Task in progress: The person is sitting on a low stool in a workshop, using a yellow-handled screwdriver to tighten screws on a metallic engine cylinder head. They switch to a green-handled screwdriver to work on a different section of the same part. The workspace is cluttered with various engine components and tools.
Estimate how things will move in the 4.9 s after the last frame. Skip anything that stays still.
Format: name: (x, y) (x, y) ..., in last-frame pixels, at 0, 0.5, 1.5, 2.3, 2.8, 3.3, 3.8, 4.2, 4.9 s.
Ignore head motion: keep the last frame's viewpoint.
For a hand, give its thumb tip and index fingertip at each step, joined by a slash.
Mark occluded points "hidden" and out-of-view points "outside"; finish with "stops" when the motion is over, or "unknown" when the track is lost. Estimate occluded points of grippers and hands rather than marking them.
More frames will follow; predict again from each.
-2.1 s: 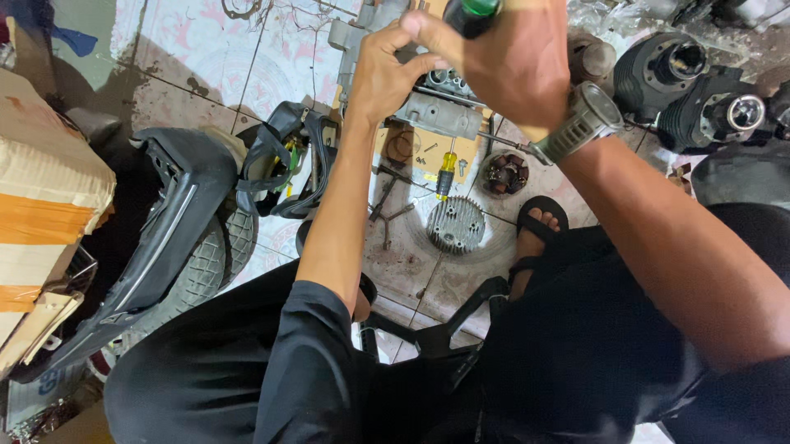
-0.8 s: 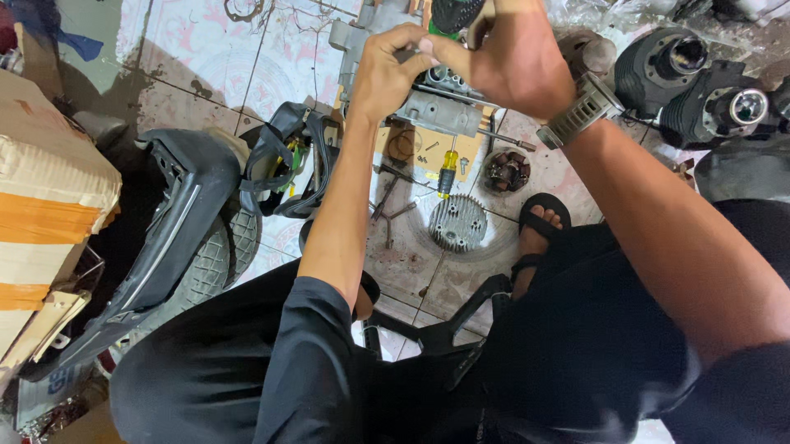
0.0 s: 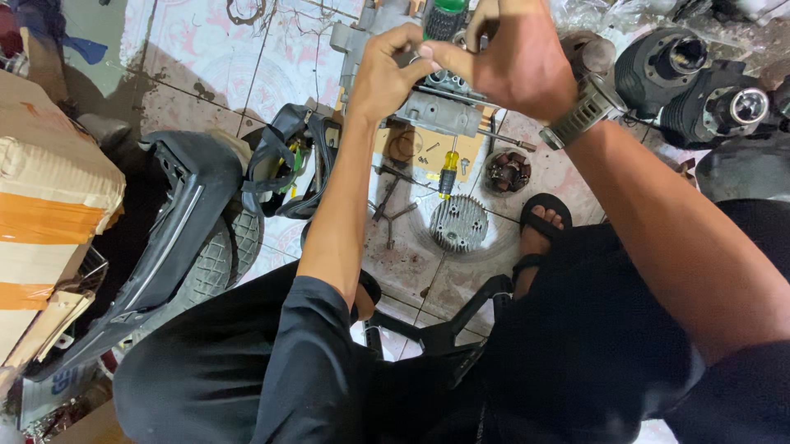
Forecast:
green-handled screwdriver: (444, 19) (465, 20) (455, 4) outside (455, 3) outside (458, 2) outside outside
left hand: (440, 58)/(433, 52) (443, 56)/(443, 49) (439, 56)/(435, 42) (433, 54)/(434, 42) (434, 58)/(433, 45) (434, 58)/(433, 43) (436, 58)/(434, 39) (438, 55)/(437, 39) (440, 49)/(444, 36)
right hand: (424, 44)/(470, 50) (444, 39)/(451, 18) (431, 38)/outside (438, 32)/outside (441, 34)/outside (440, 33)/outside (437, 33)/outside (439, 34)/outside (449, 22)/outside

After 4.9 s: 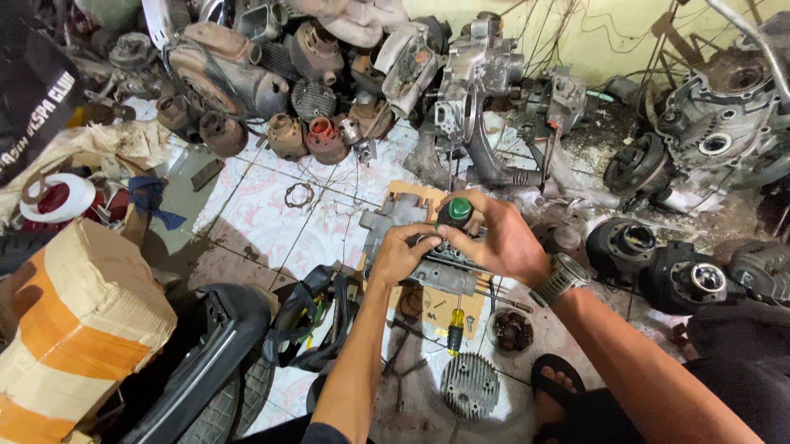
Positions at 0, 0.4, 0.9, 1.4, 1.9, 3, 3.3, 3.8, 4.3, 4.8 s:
left hand: (439, 240)/(441, 231) (438, 242)/(438, 231) (439, 242)/(437, 231) (440, 246)/(437, 234) (437, 244)/(438, 238) (437, 244)/(440, 238) (435, 244)/(438, 238) (440, 245)/(439, 239) (408, 223)/(436, 239) (412, 225)/(431, 236)
right hand: (441, 230)/(437, 198) (442, 234)/(439, 198) (444, 236)/(444, 195) (442, 245)/(448, 204) (447, 241)/(440, 197) (438, 243)/(448, 214) (438, 244)/(451, 210) (436, 232)/(457, 194) (447, 237)/(434, 201) (439, 237)/(438, 199)

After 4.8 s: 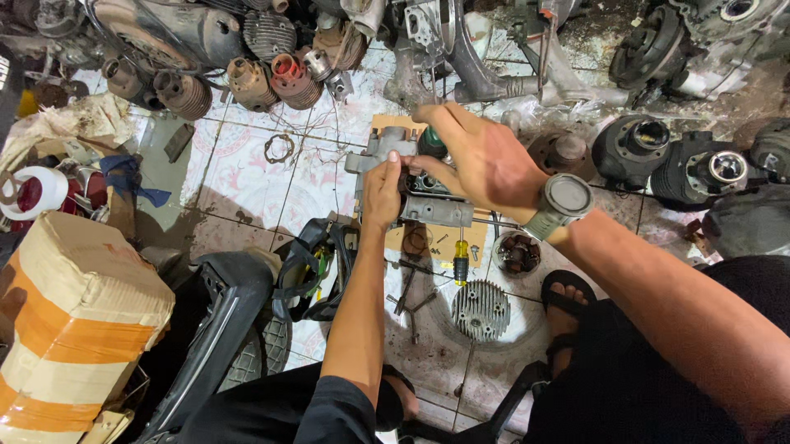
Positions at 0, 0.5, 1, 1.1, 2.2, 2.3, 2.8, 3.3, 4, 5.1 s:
green-handled screwdriver: (431, 143) (422, 144) (421, 147) (419, 146) (457, 126) (491, 132) (518, 195) (478, 264) (446, 249) (459, 261)
left hand: (395, 154)/(419, 163) (423, 175)/(419, 169) (426, 174)/(418, 176) (426, 172)/(418, 176) (405, 176)/(398, 168) (393, 213)/(398, 216) (442, 244)/(441, 248) (437, 249)/(434, 254) (412, 262)/(413, 256) (411, 257)/(414, 246)
right hand: (419, 161)/(412, 116) (415, 169)/(405, 120) (419, 173)/(420, 137) (419, 174)/(420, 141) (441, 161)/(446, 123) (466, 172)/(470, 133) (509, 230)/(510, 187) (477, 280)/(464, 259) (445, 273)/(437, 269) (477, 281)/(461, 261)

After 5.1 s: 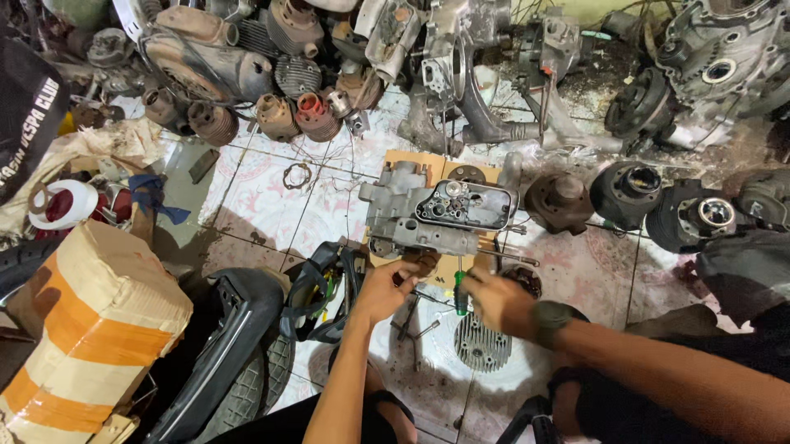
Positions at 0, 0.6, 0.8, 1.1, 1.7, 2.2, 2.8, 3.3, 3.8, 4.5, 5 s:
yellow-handled screwdriver: hidden (532, 203) (530, 207) (529, 207) (533, 201) (518, 157) (487, 143) (487, 143) (487, 150) (488, 177) (479, 180)
left hand: (415, 280)/(419, 270) (449, 282)/(455, 268) (450, 281)/(454, 266) (450, 275)/(451, 262) (456, 269)/(455, 255) (466, 214)/(462, 204) (461, 202)/(459, 195) (459, 205)/(457, 202) (449, 217)/(454, 203) stops
right hand: (477, 307)/(463, 287) (534, 205)/(539, 170) (533, 207)/(538, 174) (528, 203)/(540, 171) (535, 196)/(550, 166) (507, 157)/(510, 131) (473, 145)/(490, 130) (471, 140)/(494, 131) (472, 147)/(494, 136) (476, 182)/(491, 167) (474, 201)/(484, 165)

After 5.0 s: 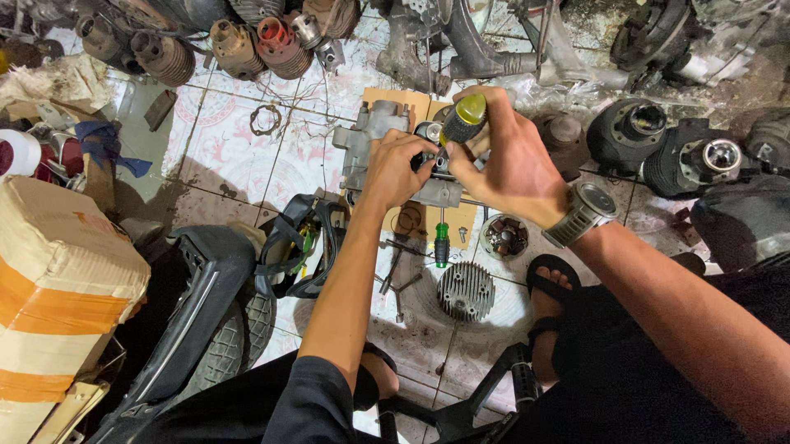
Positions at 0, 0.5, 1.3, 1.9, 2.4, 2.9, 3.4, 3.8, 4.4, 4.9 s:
left hand: (432, 165)/(438, 156) (431, 164)/(437, 154) (428, 164)/(435, 152) (436, 159)/(436, 152) (435, 152)/(439, 146) (436, 155)/(437, 152) (431, 155)/(440, 150) (434, 155)/(441, 150) (445, 152)/(446, 137) (443, 145)/(448, 145)
right hand: (452, 149)/(465, 104) (435, 138)/(454, 98) (436, 141)/(467, 113) (439, 142)/(473, 114) (438, 145)/(455, 95) (440, 155)/(446, 106) (439, 156)/(460, 106) (441, 151)/(464, 100) (439, 152)/(469, 103) (446, 152)/(461, 89)

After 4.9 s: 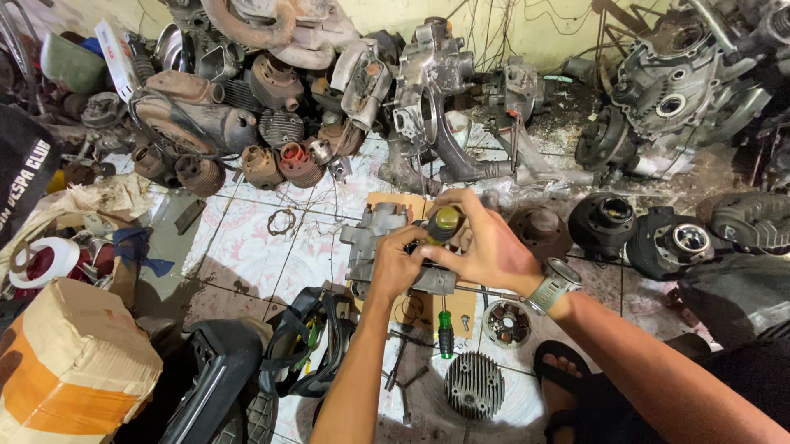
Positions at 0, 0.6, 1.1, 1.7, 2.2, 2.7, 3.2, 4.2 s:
right hand: (432, 247)/(440, 199) (436, 246)/(447, 206) (431, 258)/(428, 219) (428, 254)/(436, 216) (433, 248)/(428, 206) (437, 249)/(426, 202) (439, 246)/(436, 211) (433, 244)/(440, 217)

